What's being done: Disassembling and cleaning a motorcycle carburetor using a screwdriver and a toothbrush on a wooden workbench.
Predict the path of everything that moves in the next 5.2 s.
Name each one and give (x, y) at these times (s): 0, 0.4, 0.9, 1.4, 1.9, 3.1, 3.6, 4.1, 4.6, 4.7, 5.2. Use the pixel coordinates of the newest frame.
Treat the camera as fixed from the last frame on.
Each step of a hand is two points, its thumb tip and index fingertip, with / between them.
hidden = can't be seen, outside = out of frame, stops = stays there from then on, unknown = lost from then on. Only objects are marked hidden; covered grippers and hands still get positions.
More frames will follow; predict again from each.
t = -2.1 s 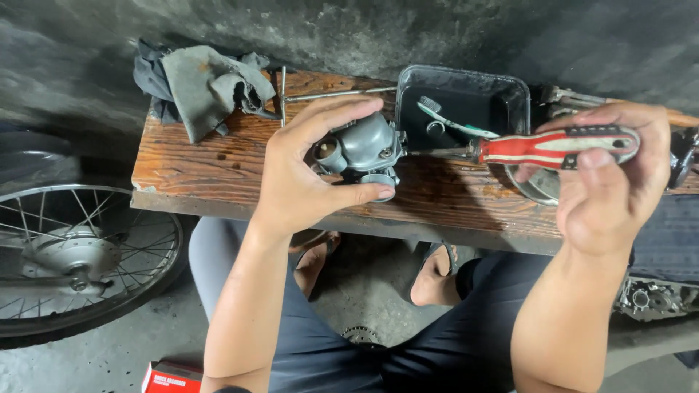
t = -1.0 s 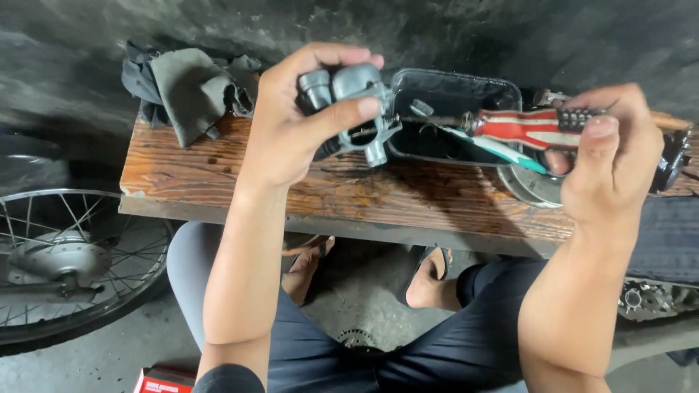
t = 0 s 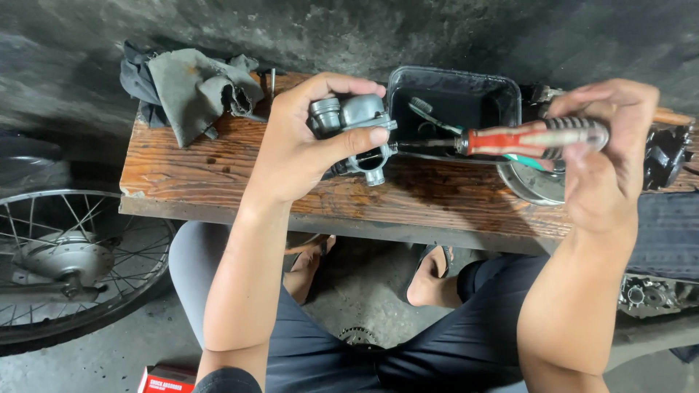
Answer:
grey metal carburetor: (356, 133) (358, 132) (373, 125) (371, 127) (371, 126) (369, 127) stops
left hand: (384, 133)/(377, 95) (385, 130)/(379, 92) (395, 117)/(390, 92) (394, 120)/(390, 94) stops
right hand: (574, 137)/(580, 97) (578, 122)/(548, 127) (574, 124)/(575, 103) (569, 130)/(574, 98) (578, 120)/(550, 122) (564, 129)/(559, 115) (565, 115)/(574, 94) (560, 113)/(548, 121) (566, 116)/(570, 103) (575, 118)/(570, 109) (563, 116)/(577, 87)

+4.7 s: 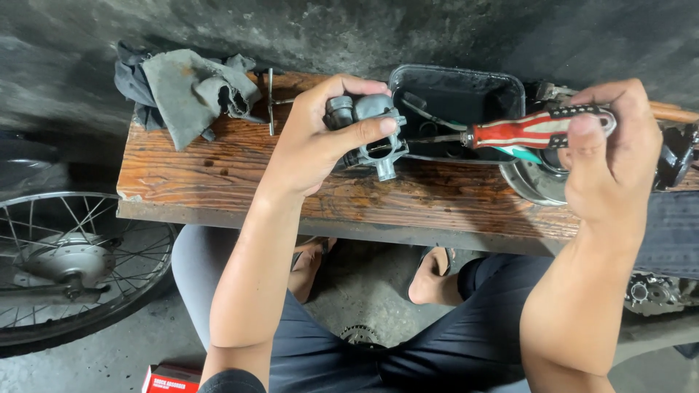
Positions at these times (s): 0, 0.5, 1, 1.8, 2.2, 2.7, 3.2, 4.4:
right hand: (583, 119)/(577, 109) (570, 116)/(585, 86) (570, 118)/(575, 85) (572, 112)/(575, 98) (581, 131)/(559, 117) (566, 126)/(562, 107) (586, 122)/(562, 121) (564, 137)/(567, 104)

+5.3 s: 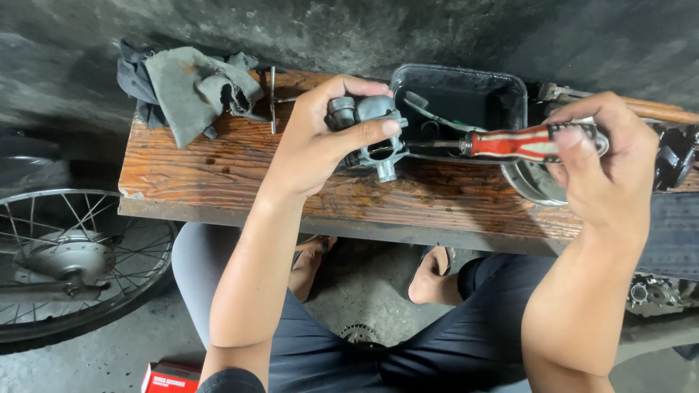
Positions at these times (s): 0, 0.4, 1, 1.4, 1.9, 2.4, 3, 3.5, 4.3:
grey metal carburetor: (369, 130) (370, 131) (347, 118) (246, 65) (270, 65) (399, 122) (504, 113) (483, 128) (465, 140)
screwdriver with American flag handle: (507, 144) (505, 139) (509, 132) (414, 187) (405, 181) (400, 165) stops
left hand: (394, 127)/(389, 97) (394, 126)/(389, 97) (360, 109)/(356, 73) (176, 64)/(239, 10) (226, 78)/(251, 14) (398, 174)/(374, 62) (361, 122)/(356, 113) (332, 144)/(334, 151) (403, 129)/(406, 122)
right hand: (564, 128)/(556, 126) (569, 121)/(563, 107) (593, 103)/(567, 113) (451, 209)/(466, 189) (439, 199)/(445, 191) (422, 212)/(465, 86) (476, 155)/(538, 70) (451, 158)/(509, 84) (432, 174)/(483, 95)

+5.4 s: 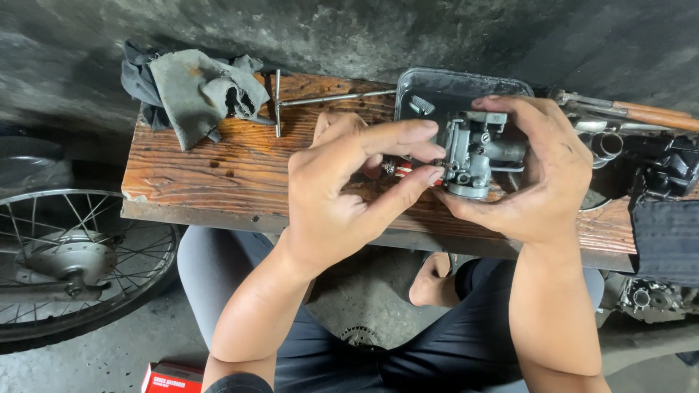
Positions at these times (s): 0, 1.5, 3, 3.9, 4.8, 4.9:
left hand: (437, 165)/(426, 133) (438, 172)/(453, 165) (433, 162)/(434, 146) (429, 160)/(421, 150) (422, 153)/(440, 161) (435, 164)/(442, 140)
right hand: (434, 179)/(489, 106) (440, 200)/(494, 105) (445, 168)/(500, 96) (443, 167)/(495, 99) (448, 191)/(505, 107) (448, 189)/(506, 105)

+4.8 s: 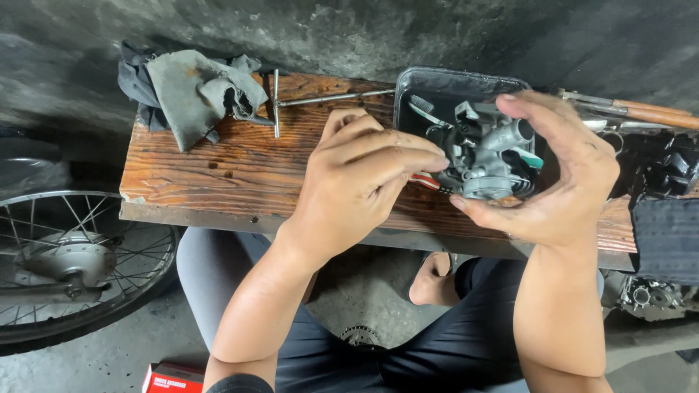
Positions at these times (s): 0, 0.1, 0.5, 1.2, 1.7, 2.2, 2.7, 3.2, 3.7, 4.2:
grey metal carburetor: (485, 153) (485, 153) (479, 151) (481, 156) (484, 156) (485, 156) (497, 153) (529, 189) (521, 188) (509, 181)
small screw with spring: (433, 161) (433, 161) (433, 162) (431, 171) (433, 169) (436, 168) (421, 156) (452, 201) (463, 211) (467, 206)
left hand: (420, 154)/(439, 162) (433, 165)/(441, 141) (429, 164)/(426, 157) (432, 182)/(425, 151) (435, 179)/(427, 155) (433, 168)/(429, 164) (418, 155)/(412, 155) (444, 205)/(440, 191) (459, 215)/(453, 200) (457, 205)/(452, 196)
right hand: (447, 192)/(504, 107) (447, 190)/(505, 105) (445, 189)/(500, 109) (445, 195)/(498, 111) (447, 196)/(502, 110) (449, 197)/(504, 110) (467, 189)/(526, 103) (522, 252)/(581, 144) (511, 248)/(562, 144) (490, 237)/(540, 138)

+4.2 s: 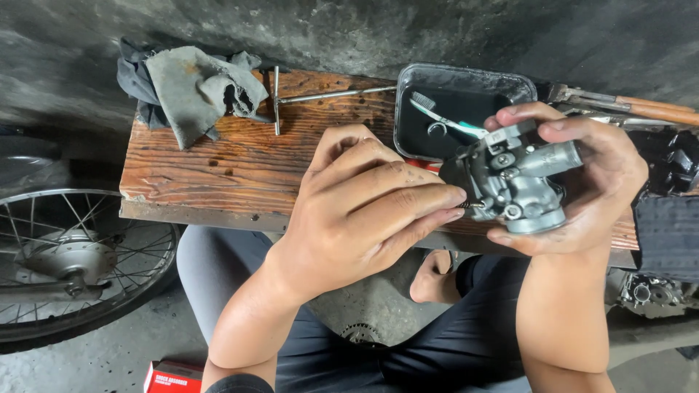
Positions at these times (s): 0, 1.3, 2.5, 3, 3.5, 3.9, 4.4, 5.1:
grey metal carburetor: (511, 179) (509, 152) (494, 155) (509, 150) (502, 150) (504, 150) (493, 155) (491, 157)
small screw with spring: (470, 204) (453, 164) (451, 171) (454, 163) (455, 166) (453, 164) (451, 172) (447, 171)
left hand: (460, 203)/(455, 195) (446, 176)/(442, 151) (429, 168)/(434, 180) (455, 179)/(445, 145) (446, 168)/(441, 159) (447, 180)/(444, 153) (440, 177)/(437, 168) (442, 179)/(435, 168)
right hand: (492, 235)/(544, 135) (464, 193)/(533, 97) (450, 193)/(512, 104) (465, 184)/(531, 97) (456, 186)/(522, 100) (459, 190)/(523, 101) (451, 192)/(509, 105) (451, 194)/(510, 108)

